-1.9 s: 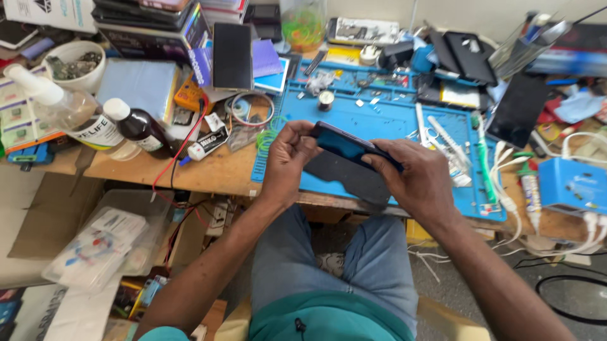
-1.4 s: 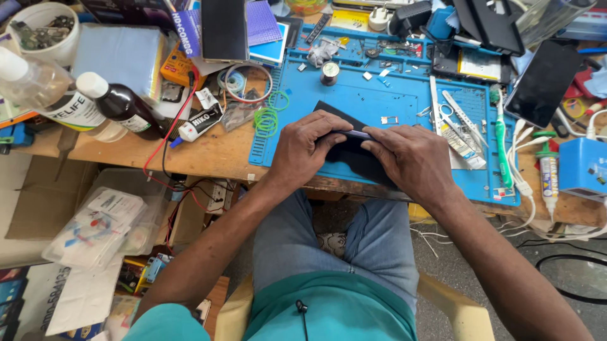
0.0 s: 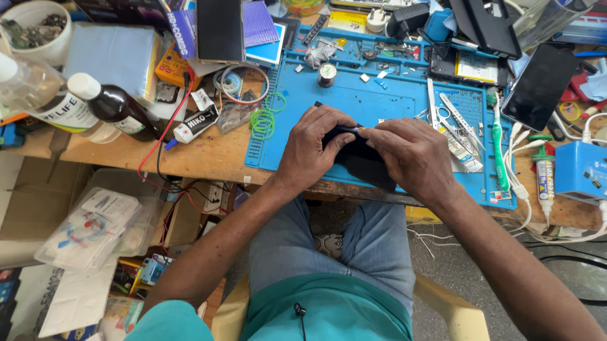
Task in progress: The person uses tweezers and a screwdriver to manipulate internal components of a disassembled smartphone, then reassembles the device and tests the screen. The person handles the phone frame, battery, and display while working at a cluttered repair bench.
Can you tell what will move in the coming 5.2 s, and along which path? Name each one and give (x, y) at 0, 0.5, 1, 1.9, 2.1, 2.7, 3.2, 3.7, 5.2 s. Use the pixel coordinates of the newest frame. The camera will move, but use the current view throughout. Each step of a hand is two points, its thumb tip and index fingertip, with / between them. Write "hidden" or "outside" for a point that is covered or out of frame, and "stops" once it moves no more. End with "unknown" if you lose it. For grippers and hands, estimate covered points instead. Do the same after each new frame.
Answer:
smartphone with open back: (355, 135) (350, 140) (352, 144) (364, 151) (368, 158) (368, 154) (362, 157) (361, 154) (352, 149)
left hand: (354, 138)/(351, 124) (331, 136)/(332, 118) (323, 137)/(334, 124) (330, 139)/(343, 129) (330, 148)/(343, 136) (324, 142)/(350, 133) (322, 145)/(345, 137) (328, 145)/(333, 134) (320, 143)/(317, 123)
right hand: (373, 145)/(364, 131) (367, 143)/(363, 123) (365, 145)/(364, 123) (392, 139)/(382, 119) (395, 152)/(387, 132) (389, 149)/(385, 130) (387, 152)/(380, 134) (386, 147)/(379, 130) (375, 146)/(369, 121)

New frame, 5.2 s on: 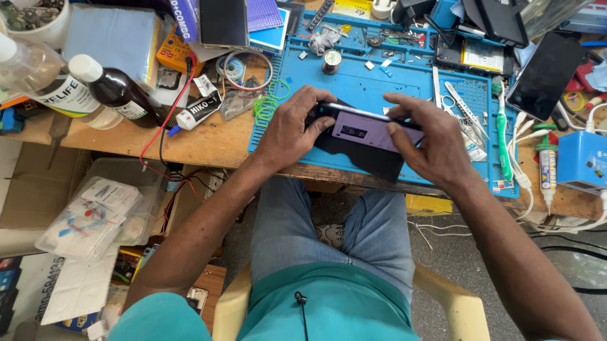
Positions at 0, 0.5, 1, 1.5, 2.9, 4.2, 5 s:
smartphone with open back: (366, 128) (360, 123) (362, 109) (362, 89) (371, 76) (377, 84) (396, 103)
precision screwdriver: hidden (422, 120) (422, 120) (464, 71) (445, 153) stops
left hand: (332, 122)/(331, 102) (312, 118)/(323, 114) (359, 145)/(374, 102) (360, 112)/(368, 72) (340, 68)/(331, 83) (376, 131)/(354, 97) (385, 150)/(368, 114)
right hand: (389, 124)/(385, 98) (392, 151)/(386, 140) (424, 122)/(434, 119) (471, 44)/(466, 43) (458, 65)/(460, 65) (401, 138)/(399, 129) (398, 154)/(396, 151)

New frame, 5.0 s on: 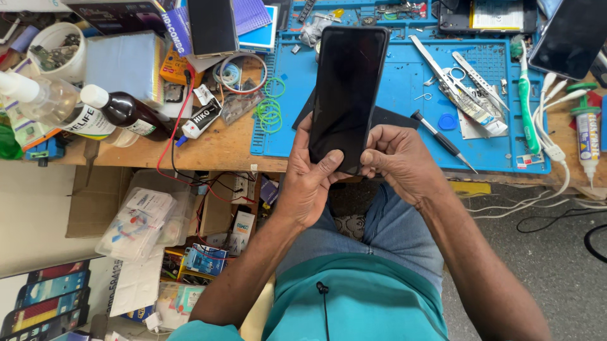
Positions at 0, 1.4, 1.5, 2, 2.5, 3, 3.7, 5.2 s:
smartphone with open back: (347, 99) (334, 111) (329, 107) (300, 72) (307, 87) (335, 104) (333, 99) (330, 102)
precision screwdriver: (444, 142) (440, 35) (399, 26) (355, 11) (380, 24) (436, 112) (441, 111) (431, 109)
left hand: (339, 152)/(323, 113) (295, 126)/(315, 105) (293, 123)/(308, 95) (276, 92)/(277, 50) (283, 107)/(274, 67) (333, 127)/(341, 99) (348, 143)/(361, 119) (348, 148)/(362, 118)
right hand: (362, 153)/(362, 149) (414, 35)/outside (373, 15)/outside (323, 0)/outside (351, 13)/outside (407, 102)/(457, 71) (419, 102)/(466, 76) (403, 103)/(432, 72)

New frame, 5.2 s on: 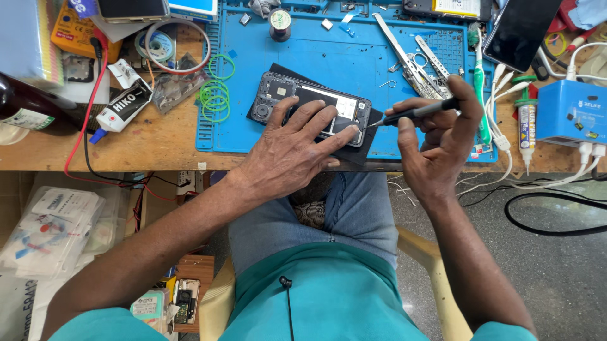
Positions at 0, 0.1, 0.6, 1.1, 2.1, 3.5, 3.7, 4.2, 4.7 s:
smartphone with open back: (312, 109) (309, 108) (304, 109) (307, 109) (323, 107) (303, 92) (307, 96) (332, 103) (331, 88)
precision screwdriver: (415, 113) (407, 112) (379, 107) (389, 108) (406, 107) outside (385, 20) (418, 37) (432, 69)
left hand: (335, 166)/(353, 132) (336, 166)/(353, 131) (332, 167)/(351, 131) (338, 171)/(352, 129) (358, 166)/(369, 125) (337, 151)/(338, 108) (331, 132)/(330, 99) (359, 78)/(351, 75) (355, 93)/(356, 77)
right hand: (406, 117)/(453, 87) (398, 118)/(439, 81) (366, 121)/(385, 73) (373, 113)/(396, 74) (385, 121)/(415, 78) (343, 1)/outside (374, 20)/outside (407, 33)/outside (419, 67)/(472, 33)

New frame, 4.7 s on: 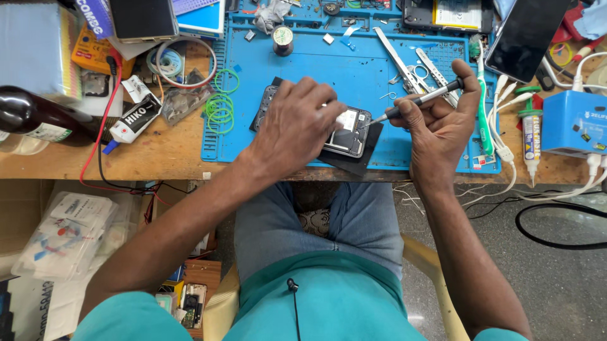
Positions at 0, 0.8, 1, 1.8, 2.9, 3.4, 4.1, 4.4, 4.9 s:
smartphone with open back: (315, 121) (303, 124) (300, 124) (299, 125) (301, 126) (299, 125) (284, 121) (284, 117) (282, 116)
precision screwdriver: (415, 102) (403, 105) (399, 107) (397, 111) (400, 114) (379, 114) (333, 110) (326, 105) (334, 104)
left hand: (338, 126)/(339, 110) (329, 151)/(329, 130) (324, 152)/(325, 132) (330, 167)/(333, 135) (332, 166)/(336, 136) (330, 163)/(334, 134) (314, 159)/(318, 129) stops
right hand: (402, 101)/(455, 68) (390, 106)/(441, 73) (388, 107)/(441, 74) (387, 114)/(438, 81) (386, 116)/(441, 87) (362, 117)/(394, 85) (325, 109)/(328, 73) (324, 110)/(324, 75) (328, 116)/(336, 80)

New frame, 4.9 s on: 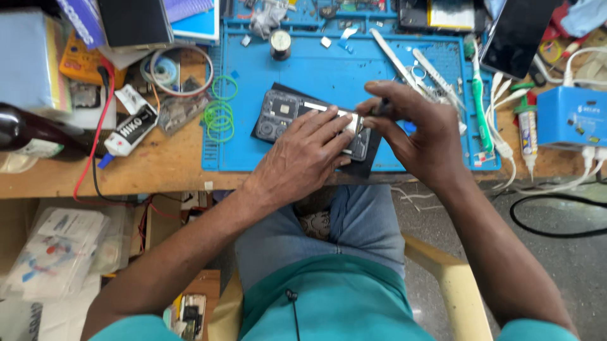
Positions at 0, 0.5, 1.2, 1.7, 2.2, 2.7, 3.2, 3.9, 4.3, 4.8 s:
smartphone with open back: (313, 124) (321, 123) (324, 126) (321, 133) (315, 129) (325, 127) (326, 124) stops
precision screwdriver: (374, 111) (392, 105) (399, 107) (416, 99) (371, 59) (435, 104) (429, 103) (417, 108) (425, 98) (425, 102)
left hand: (346, 163)/(350, 132) (354, 160)/(357, 130) (355, 162)/(361, 130) (353, 171)/(359, 140) (350, 168)/(353, 128) (357, 164)/(358, 131) stops
right hand: (365, 123)/(378, 86) (377, 117)/(397, 74) (374, 120)/(398, 72) (399, 107)/(439, 53) (358, 65)/(393, 15) (417, 102)/(476, 68) (411, 102)/(467, 66) (395, 113)/(445, 77) (409, 97)/(460, 64) (410, 101)/(463, 68)

